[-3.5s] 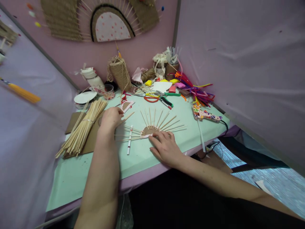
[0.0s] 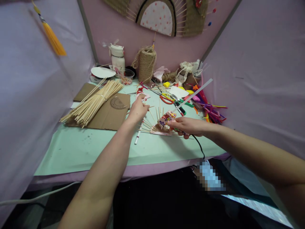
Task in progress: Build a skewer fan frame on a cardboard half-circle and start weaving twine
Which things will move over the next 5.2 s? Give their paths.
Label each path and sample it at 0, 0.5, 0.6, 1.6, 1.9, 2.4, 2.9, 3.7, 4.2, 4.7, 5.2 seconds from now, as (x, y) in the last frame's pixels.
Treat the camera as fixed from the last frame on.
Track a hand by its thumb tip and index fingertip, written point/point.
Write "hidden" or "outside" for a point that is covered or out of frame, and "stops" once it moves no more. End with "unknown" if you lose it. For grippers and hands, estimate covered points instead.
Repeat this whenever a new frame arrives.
floral patterned hot glue gun: (167, 120) (166, 119) (167, 119) (171, 119) (207, 115) (211, 122) (213, 127) (225, 129) stops
left hand: (148, 107)/(146, 99) (147, 107)/(146, 99) (147, 107)/(146, 99) (148, 107)/(146, 99) (150, 108)/(147, 99) (151, 110)/(149, 104) (150, 110)/(147, 102) (151, 111)/(149, 105) (153, 110)/(151, 104) (152, 111)/(151, 102) (149, 104)/(147, 101)
right hand: (165, 122)/(172, 131) (165, 122)/(172, 131) (165, 122)/(172, 131) (168, 123)/(177, 132) (201, 121)/(198, 129) unknown

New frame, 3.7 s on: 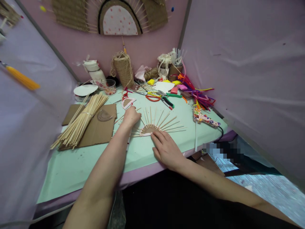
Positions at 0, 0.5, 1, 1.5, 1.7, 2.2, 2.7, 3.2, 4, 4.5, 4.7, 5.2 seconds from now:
floral patterned hot glue gun: (203, 118) (203, 118) (203, 118) (203, 118) (203, 118) (203, 118) (201, 114) (169, 119) (141, 125) (137, 126) stops
thin wooden skewer: (137, 110) (138, 110) (138, 110) (135, 111) (131, 113) (132, 113) (133, 112) stops
left hand: (139, 115)/(136, 109) (140, 114)/(137, 107) (140, 115)/(136, 105) (134, 109)/(132, 106) (124, 110)/(125, 110) (124, 112)/(125, 110) (126, 103)/(122, 94) (131, 112)/(128, 105) stops
right hand: (154, 146)/(150, 135) (153, 146)/(150, 134) (153, 146)/(151, 134) (153, 146)/(151, 134) (156, 147)/(152, 135) (203, 120)/(200, 116) (205, 121)/(202, 115) (172, 124)/(178, 132) (148, 124)/(159, 130) (147, 124)/(158, 130) (147, 125)/(159, 130) (148, 126)/(160, 132)

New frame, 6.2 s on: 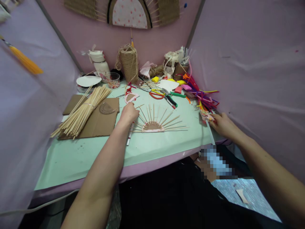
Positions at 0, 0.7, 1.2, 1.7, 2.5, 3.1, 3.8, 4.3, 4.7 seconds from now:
floral patterned hot glue gun: (206, 115) (211, 116) (211, 116) hidden hidden (206, 118) (162, 118) (150, 120) (148, 121)
thin wooden skewer: (139, 107) (139, 107) (139, 107) (134, 108) (137, 94) (131, 103) (134, 114) (133, 116) (132, 117)
left hand: (137, 111)/(134, 105) (137, 113)/(135, 108) (138, 113)/(135, 111) (127, 106)/(126, 104) (133, 101)/(134, 102) (129, 99)/(127, 98) (131, 109)/(124, 101) (129, 110)/(122, 102) (129, 110)/(122, 102)
right hand: (208, 121)/(209, 116) (197, 122)/(199, 109) (177, 127)/(174, 114) (146, 102)/(145, 103) (145, 89)/(142, 87) (210, 125)/(207, 117) (160, 123)/(169, 133) (150, 123)/(162, 130) (150, 123)/(160, 131)

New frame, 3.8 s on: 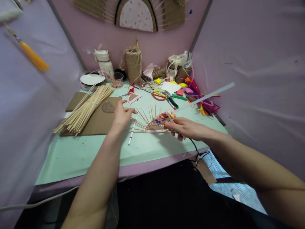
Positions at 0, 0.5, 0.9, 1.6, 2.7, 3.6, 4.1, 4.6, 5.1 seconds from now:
floral patterned hot glue gun: (165, 118) (154, 120) (153, 121) (155, 121) (209, 120) stops
thin wooden skewer: (137, 113) (135, 116) (134, 117) (136, 117) (140, 117) (141, 118) (142, 116) stops
left hand: (134, 109)/(128, 101) (131, 109)/(125, 101) (131, 110)/(125, 101) (134, 111)/(129, 102) (138, 113)/(132, 106) (138, 115)/(131, 115) (138, 115)/(129, 115) (125, 99)/(119, 98) (118, 99)/(118, 99)
right hand: (163, 124)/(171, 134) (153, 123)/(164, 131) (152, 123)/(161, 132) (154, 125)/(164, 133) (209, 124)/(210, 125) (151, 116)/(149, 111) (163, 114)/(161, 110) (169, 103)/(168, 99) (162, 83)/(161, 84)

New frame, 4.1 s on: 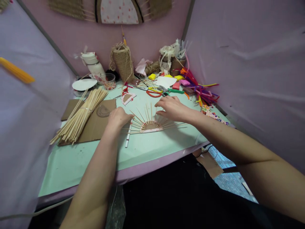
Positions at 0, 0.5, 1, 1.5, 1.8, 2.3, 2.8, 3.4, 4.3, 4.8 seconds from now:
thin wooden skewer: hidden hidden hidden hidden (145, 94) (146, 103) (146, 104) (147, 104) hidden hidden
left hand: (133, 116)/(125, 117) (117, 102)/(111, 101) (109, 103)/(109, 102) (110, 103)/(110, 104) (118, 103)/(117, 99) (139, 128)/(142, 127) (140, 132)/(142, 130) (141, 133)/(142, 135) (142, 128)/(148, 128) (144, 130)/(150, 129)
right hand: (158, 112)/(156, 108) (162, 99)/(161, 96) (155, 79)/(155, 80) (146, 84)/(147, 82) (144, 86)/(143, 88) (147, 120)/(149, 122) (151, 123)/(149, 125) (151, 126)/(153, 126) stops

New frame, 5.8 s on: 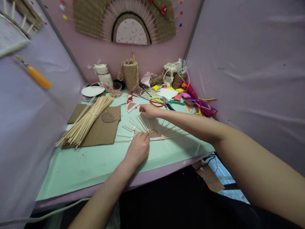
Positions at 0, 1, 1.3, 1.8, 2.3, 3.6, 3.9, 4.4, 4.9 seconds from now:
left hand: (147, 141)/(151, 140) (147, 141)/(151, 138) (147, 141)/(150, 138) (146, 141)/(149, 139) (147, 141)/(150, 138) (153, 142)/(152, 137) stops
right hand: (143, 113)/(139, 111) (148, 110)/(145, 108) (154, 108)/(152, 109) (150, 110)/(146, 112) (148, 111)/(144, 113) (153, 138)/(153, 133) (137, 119)/(132, 123) (124, 124)/(120, 126) (124, 126)/(119, 130)

